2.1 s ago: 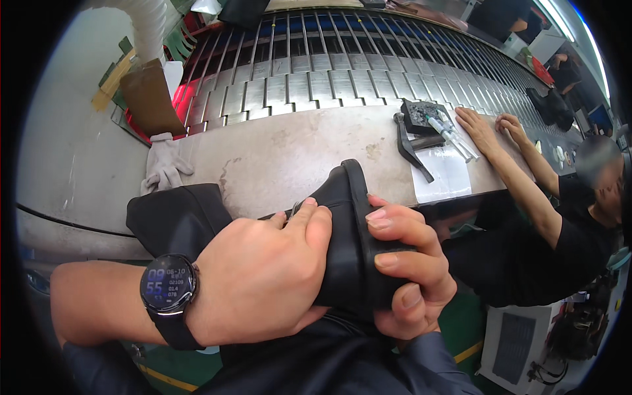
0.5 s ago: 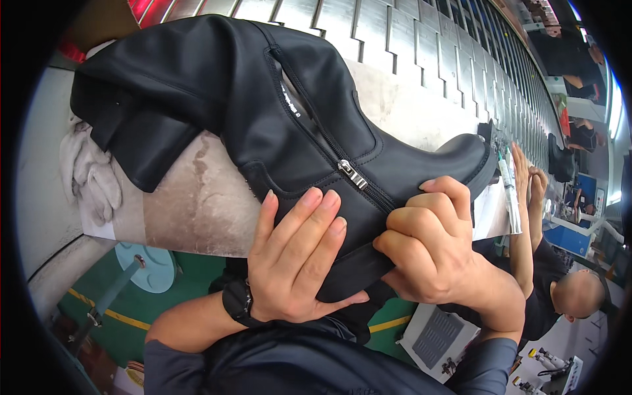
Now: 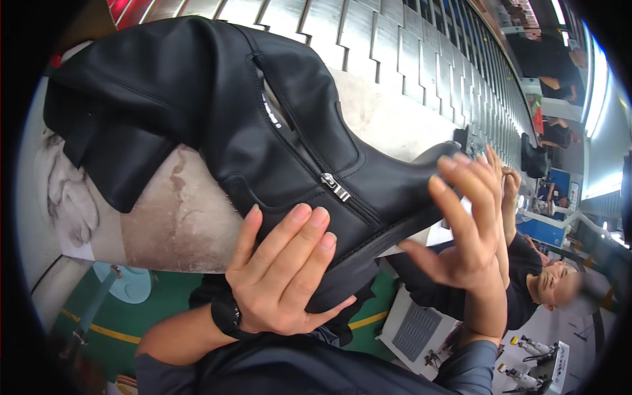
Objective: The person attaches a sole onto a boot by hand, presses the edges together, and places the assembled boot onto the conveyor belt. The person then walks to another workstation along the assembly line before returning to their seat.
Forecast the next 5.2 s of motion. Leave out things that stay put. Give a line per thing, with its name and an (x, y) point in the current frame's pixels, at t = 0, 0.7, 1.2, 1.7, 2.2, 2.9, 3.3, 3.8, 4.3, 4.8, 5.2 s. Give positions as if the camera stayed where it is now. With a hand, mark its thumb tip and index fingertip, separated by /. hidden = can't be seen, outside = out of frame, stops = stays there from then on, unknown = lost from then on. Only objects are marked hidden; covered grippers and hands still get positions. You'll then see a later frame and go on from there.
tall black leather boot: (272, 143) (273, 151) (275, 154) (294, 148) (283, 160) (437, 274) (552, 247) (546, 263) (391, 365) (356, 310) (332, 300)
left hand: (348, 289)/(325, 231) (385, 271)/(389, 143) (376, 245)/(381, 152) (401, 253)/(404, 156) (397, 218)/(402, 153) (361, 255)/(485, 168) (525, 272)/(588, 223) (529, 266)/(566, 277) outside/(504, 216) (379, 340)/(392, 338) (388, 278)/(439, 235)
right hand: (410, 235)/(432, 177) (393, 237)/(404, 222) (406, 243)/(438, 148) (499, 142)/(435, 129) (462, 119)/(440, 118) (451, 331)/(537, 212) (575, 242)/(581, 207) (547, 257)/(559, 215) (352, 364)/(430, 334) (262, 304)/(265, 279) (309, 292)/(325, 277)

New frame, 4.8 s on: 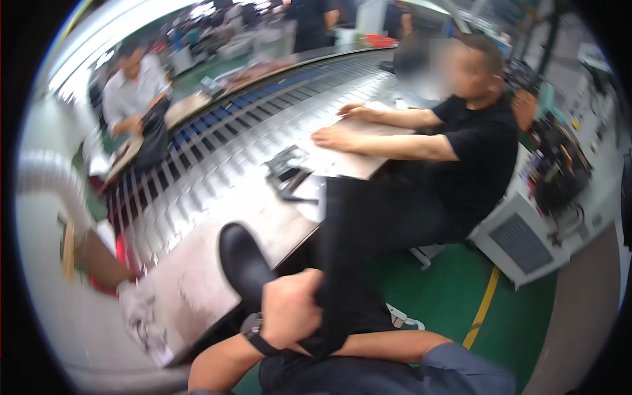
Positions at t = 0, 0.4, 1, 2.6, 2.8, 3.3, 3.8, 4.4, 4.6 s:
tall black leather boot: (321, 296) (348, 314) (327, 325) (356, 299) (356, 298) (356, 296) (313, 339) (301, 339) (338, 309)
left hand: (323, 295)/(319, 285) (285, 260)/(242, 222) (291, 250)/(268, 215) (235, 219)/(261, 229) (235, 219)/(261, 228) (245, 244)/(254, 248) (226, 266)/(188, 230) (219, 254)/(205, 236) (243, 253)/(237, 245)
right hand: (283, 343)/(275, 328) (316, 318)/(316, 301) (310, 315)/(311, 297) (353, 317)/(349, 307) (351, 317)/(347, 306) (349, 309)/(345, 297) (294, 325)/(291, 314) (297, 323)/(295, 313) (316, 308)/(311, 301)

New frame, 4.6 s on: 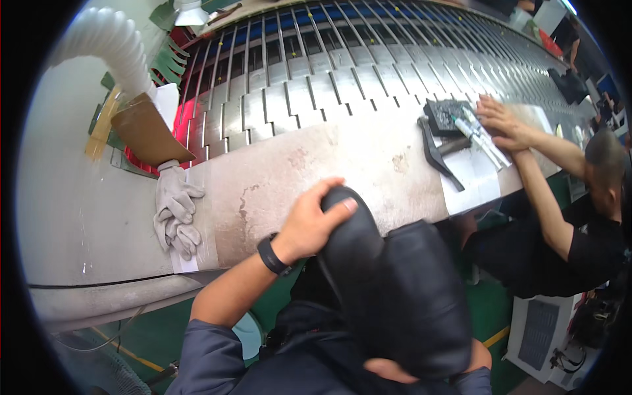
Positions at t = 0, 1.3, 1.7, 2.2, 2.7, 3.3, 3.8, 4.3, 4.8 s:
tall black leather boot: (395, 291) (368, 53) stops
left hand: (351, 201)/(344, 181) (289, 220)/(280, 228) (287, 222)/(278, 227) (284, 220)/(276, 226) (282, 222)/(275, 227) (278, 224)/(271, 227) (274, 225)/(269, 228) (272, 225)/(266, 227) (271, 228)/(264, 227)
right hand: (401, 319)/(397, 302) (362, 130)/(359, 125) (361, 150)/(359, 147) (356, 161)/(378, 173) (350, 163)/(372, 177) (345, 170)/(364, 181) (341, 173)/(358, 183) stops

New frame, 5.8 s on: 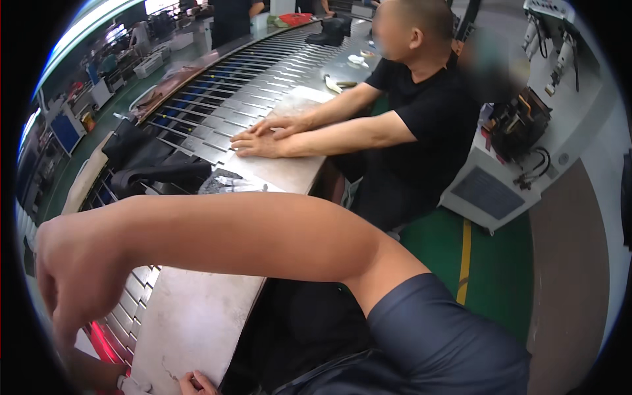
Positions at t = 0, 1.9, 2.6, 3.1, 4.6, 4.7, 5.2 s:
left hand: (196, 371)/(192, 372) (213, 385)/(203, 383) (208, 379)/(198, 379) (205, 377)/(197, 378) (197, 369)/(200, 375) (217, 389)/(218, 393) outside
right hand: (80, 347)/(75, 317) (279, 347)/(270, 345) (284, 350)/(276, 349) (286, 349)/(276, 349) (254, 348)/(244, 337) (253, 312)/(257, 302) (243, 383)/(241, 368)

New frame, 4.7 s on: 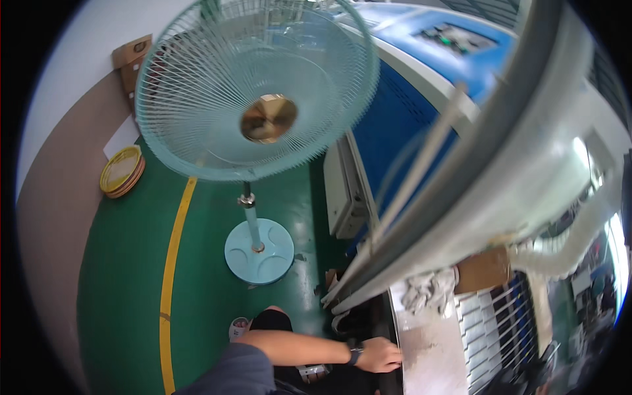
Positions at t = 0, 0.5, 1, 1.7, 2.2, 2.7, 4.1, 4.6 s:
left hand: (394, 362)/(391, 357) (181, 329)/(181, 332) (133, 318)/(134, 323) (119, 195)/(118, 201) (137, 149)/(135, 155) (159, 114)/(157, 119) (218, 63)/(216, 66) (230, 56)/(228, 59)
right hand: outside (364, 358)/(371, 365) (216, 257)/(228, 269) (210, 274)/(214, 286) (189, 145)/(195, 153) (201, 128)/(205, 135) (249, 69)/(250, 72) (265, 51)/(265, 54)

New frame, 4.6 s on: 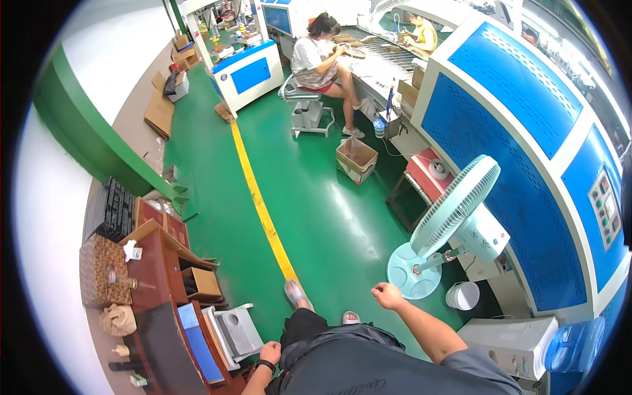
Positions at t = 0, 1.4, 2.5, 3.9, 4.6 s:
left hand: (280, 339)/(278, 341) (263, 147)/(260, 153) (304, 103)/(301, 106) stops
right hand: (375, 289)/(377, 290) (337, 146)/(339, 152) (338, 130)/(338, 136) (330, 123)/(332, 128) (326, 116)/(327, 122)

